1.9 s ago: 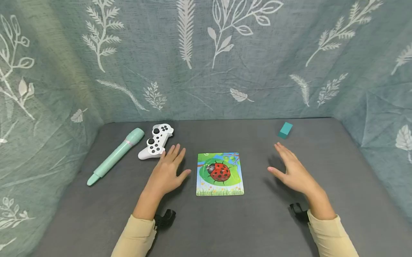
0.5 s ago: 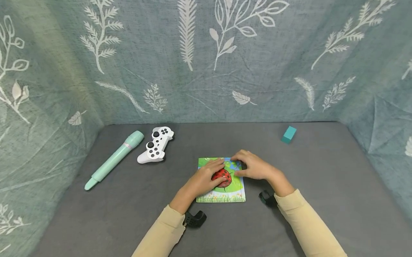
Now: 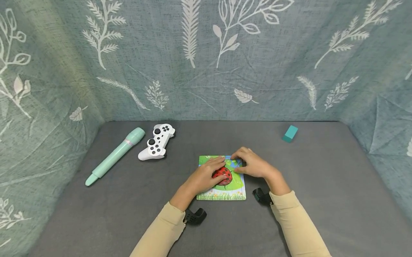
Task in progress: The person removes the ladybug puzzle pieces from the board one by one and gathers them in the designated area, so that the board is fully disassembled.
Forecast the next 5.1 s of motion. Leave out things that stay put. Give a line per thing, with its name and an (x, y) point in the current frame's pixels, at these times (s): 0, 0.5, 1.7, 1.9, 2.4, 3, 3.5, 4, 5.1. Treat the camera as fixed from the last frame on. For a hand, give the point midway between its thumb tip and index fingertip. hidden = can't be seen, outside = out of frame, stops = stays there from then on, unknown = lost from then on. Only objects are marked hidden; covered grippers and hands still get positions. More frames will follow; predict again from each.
blue and green leaf corner puzzle piece: (234, 163) (234, 164) (233, 163) (234, 163) (234, 163) (251, 156) (286, 156) (307, 161) (308, 161)
right hand: (223, 163) (223, 165) (225, 161) (225, 162) (225, 162) (242, 154) (276, 154) (296, 158) (301, 154)

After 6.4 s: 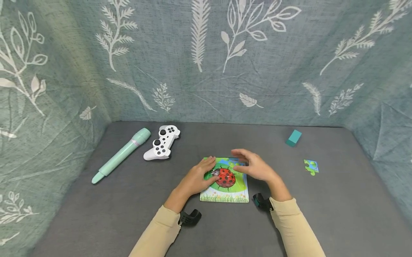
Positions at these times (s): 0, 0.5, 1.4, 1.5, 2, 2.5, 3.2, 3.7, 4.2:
blue, green and red edge puzzle piece: (224, 164) (224, 164) (225, 165) (225, 164) (225, 164) (233, 162) (264, 157) (287, 160) (288, 162)
right hand: (224, 158) (220, 163) (217, 166) (217, 166) (217, 165) (225, 162) (257, 157) (279, 160) (280, 161)

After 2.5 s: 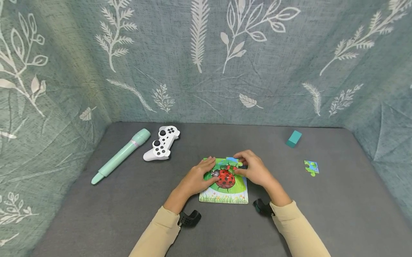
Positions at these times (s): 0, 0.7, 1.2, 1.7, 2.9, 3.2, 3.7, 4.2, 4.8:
blue, green and red edge puzzle piece: (232, 163) (264, 158) (287, 161) stops
left hand: (210, 167) (209, 168) (209, 168) (209, 168) (209, 169) (204, 167) stops
right hand: (225, 163) (257, 157) (279, 160) (280, 162) (258, 153) (241, 156) (216, 161) (206, 171) (205, 172)

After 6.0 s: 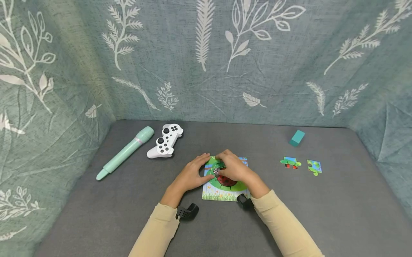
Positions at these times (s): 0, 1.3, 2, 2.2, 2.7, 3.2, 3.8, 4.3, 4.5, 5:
green corner puzzle piece with ladybug eyes: (216, 164) (254, 157) (268, 159) stops
right hand: (207, 164) (247, 156) (261, 157) (261, 157) (259, 156) (241, 170) (232, 176) stops

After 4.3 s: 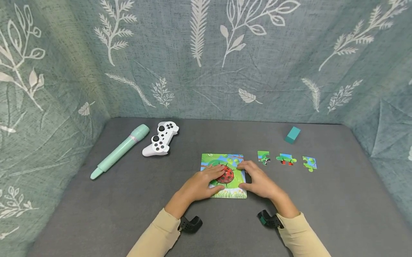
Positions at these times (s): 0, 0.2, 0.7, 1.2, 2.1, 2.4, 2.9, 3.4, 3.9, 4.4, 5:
red and light green edge puzzle piece: (236, 175) (236, 175) (236, 174) (236, 172) (268, 168) (293, 169) (313, 173) (312, 178) stops
right hand: (229, 175) (229, 175) (229, 174) (229, 171) (262, 166) (285, 169) (305, 172) (302, 176) (302, 176) (306, 172) (286, 166)

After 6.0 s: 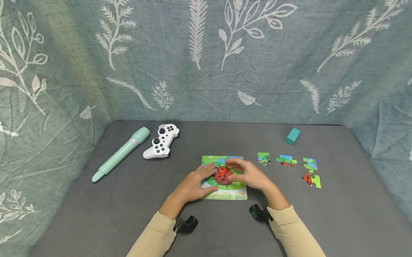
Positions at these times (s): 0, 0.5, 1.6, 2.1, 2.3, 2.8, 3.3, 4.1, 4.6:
red black-spotted puzzle piece: (223, 176) (223, 176) (223, 175) (222, 178) (223, 178) (235, 168) (265, 168) (290, 176) (290, 179)
right hand: (218, 168) (217, 173) (216, 173) (215, 176) (215, 175) (227, 167) (258, 166) (282, 176) (282, 178)

